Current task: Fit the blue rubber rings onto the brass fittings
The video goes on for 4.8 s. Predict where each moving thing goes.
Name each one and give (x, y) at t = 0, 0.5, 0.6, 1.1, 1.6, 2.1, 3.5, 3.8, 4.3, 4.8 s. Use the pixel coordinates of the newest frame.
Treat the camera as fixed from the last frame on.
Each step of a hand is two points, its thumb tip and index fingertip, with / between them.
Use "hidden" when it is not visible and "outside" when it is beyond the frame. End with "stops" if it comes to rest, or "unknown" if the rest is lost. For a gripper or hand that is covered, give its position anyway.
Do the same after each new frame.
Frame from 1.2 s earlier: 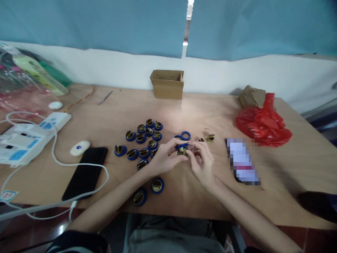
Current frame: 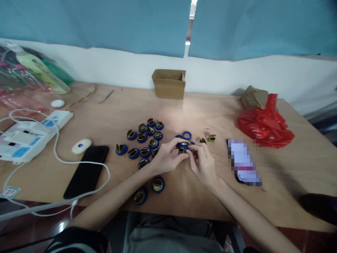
blue rubber ring: (183, 146) (184, 147) (184, 148) (183, 146) (186, 148) (183, 145) (182, 147) (181, 148) (180, 149) (178, 152)
right hand: (189, 151)/(188, 149) (191, 150)/(189, 150) (191, 150)/(189, 150) (189, 153)/(188, 153) (190, 152)/(190, 151) (190, 153)/(187, 150) (188, 151)/(194, 153) (191, 150)/(198, 151) (188, 151)/(194, 154) (190, 149)/(196, 160)

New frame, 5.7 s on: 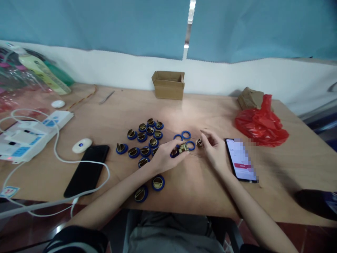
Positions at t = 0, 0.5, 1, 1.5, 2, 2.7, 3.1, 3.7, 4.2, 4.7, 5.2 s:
blue rubber ring: (174, 152) (182, 149) (182, 150) (179, 147) (176, 136) stops
brass fitting: (183, 148) (185, 161) (190, 161) (187, 160) stops
blue rubber ring: (158, 183) (158, 183) (158, 183) (158, 183) (158, 183) (158, 183) (157, 184) (167, 165) (184, 141) stops
brass fitting: (157, 183) (157, 183) (157, 183) (157, 183) (157, 183) (157, 183) (157, 183) (167, 165) (185, 147) stops
left hand: (186, 152)/(185, 145) (189, 165)/(185, 159) (191, 166)/(193, 156) (185, 151)/(188, 139) (173, 133)/(182, 130) (175, 137)/(181, 125) (167, 134)/(176, 126) (175, 138)/(181, 138) (185, 146)/(189, 143) (185, 149)/(187, 142) (185, 150)/(187, 142)
right hand: (202, 135)/(199, 133) (199, 133)/(196, 135) (200, 135)/(197, 137) (200, 136)/(197, 139) (193, 142)/(189, 145) (192, 144)/(188, 147) (160, 189)/(157, 181) (171, 168)/(168, 169) (189, 148)/(189, 145) stops

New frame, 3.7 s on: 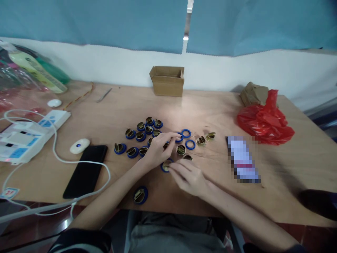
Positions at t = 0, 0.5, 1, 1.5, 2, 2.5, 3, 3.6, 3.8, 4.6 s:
blue rubber ring: (166, 166) (184, 141) (184, 143) (184, 143) (185, 144) stops
brass fitting: (166, 167) (185, 147) (185, 146) (184, 146) (185, 147) (185, 148) (185, 148) (185, 144) stops
left hand: (175, 138)/(181, 137) (185, 147)/(189, 143) (185, 149)/(187, 142) (185, 150)/(187, 142) (185, 151)/(186, 144) (185, 151)/(188, 144) (186, 151)/(188, 144) (180, 147)/(185, 145) (178, 145)/(180, 143) (181, 146)/(181, 142)
right hand: (170, 170)/(168, 171) (189, 148)/(189, 145) (189, 148)/(189, 143) (189, 148)/(189, 143) (191, 147)/(189, 144) (190, 148)/(190, 146) (190, 148)/(190, 145) (187, 149)/(187, 145) (185, 149)/(188, 144) (188, 148)/(191, 147)

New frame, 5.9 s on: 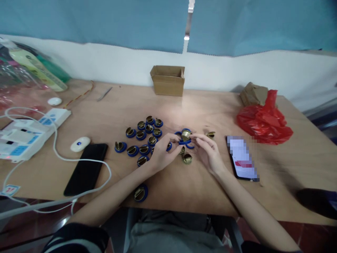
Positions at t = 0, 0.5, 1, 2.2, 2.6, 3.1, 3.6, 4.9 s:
blue rubber ring: (184, 141) (184, 140) (179, 134) hidden (179, 135) stops
brass fitting: (186, 135) (190, 130) (192, 130) (182, 142) (186, 144) (184, 142) (183, 143) (174, 160)
left hand: (180, 143)/(178, 142) (181, 142)/(179, 142) (176, 134)/(175, 136) (182, 137)/(185, 135) (187, 146)/(187, 141) (185, 144)/(186, 138) (187, 150)/(190, 138) (176, 165)/(178, 163)
right hand: (196, 139)/(191, 137) (197, 140)/(192, 132) (197, 139)/(193, 134) (187, 154)/(179, 151) (190, 144)/(191, 143) (189, 143)/(188, 149) (191, 141)/(193, 153) (186, 148)/(185, 150)

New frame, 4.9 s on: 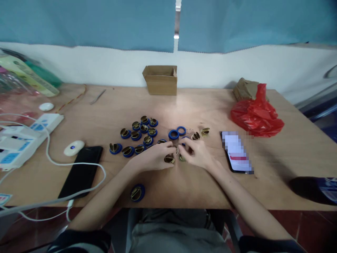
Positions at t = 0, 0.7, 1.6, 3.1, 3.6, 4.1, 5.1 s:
blue rubber ring: (137, 193) (139, 192) (179, 137) (176, 146) (179, 143) (177, 142) (178, 147)
brass fitting: (136, 193) (137, 192) (179, 138) (175, 148) (176, 139) (176, 139) (180, 127)
left hand: (172, 162)/(173, 161) (145, 190)/(148, 175) (182, 141)/(181, 134) (180, 150)/(182, 145) (176, 149)/(181, 142) (170, 145)/(170, 141) (176, 146)/(177, 141)
right hand: (181, 145)/(180, 147) (178, 146)/(178, 150) (181, 148)/(184, 137) (183, 149)/(182, 147) (184, 147)/(184, 143) (180, 148)/(182, 140) (188, 141)/(183, 131)

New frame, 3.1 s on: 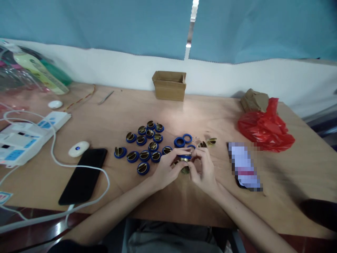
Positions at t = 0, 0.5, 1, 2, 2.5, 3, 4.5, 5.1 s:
blue rubber ring: (184, 157) (188, 154) (185, 152) (187, 159) (169, 153) (180, 150) (177, 143) (178, 142)
brass fitting: (185, 160) (186, 150) (185, 150) (191, 139) (182, 145) (182, 158) (183, 155) (185, 155)
left hand: (188, 161)/(189, 155) (183, 159)/(190, 154) (177, 154)/(177, 150) (183, 155)/(185, 151) (179, 147)/(181, 153) (179, 151)/(180, 161) (179, 152)/(181, 153) (183, 156)/(185, 154)
right hand: (190, 160)/(191, 158) (191, 158)/(192, 154) (187, 159)/(191, 151) (196, 152)/(192, 142) (187, 170)/(181, 153) (187, 167)/(181, 164) (192, 159)/(192, 168) (196, 143)/(196, 132)

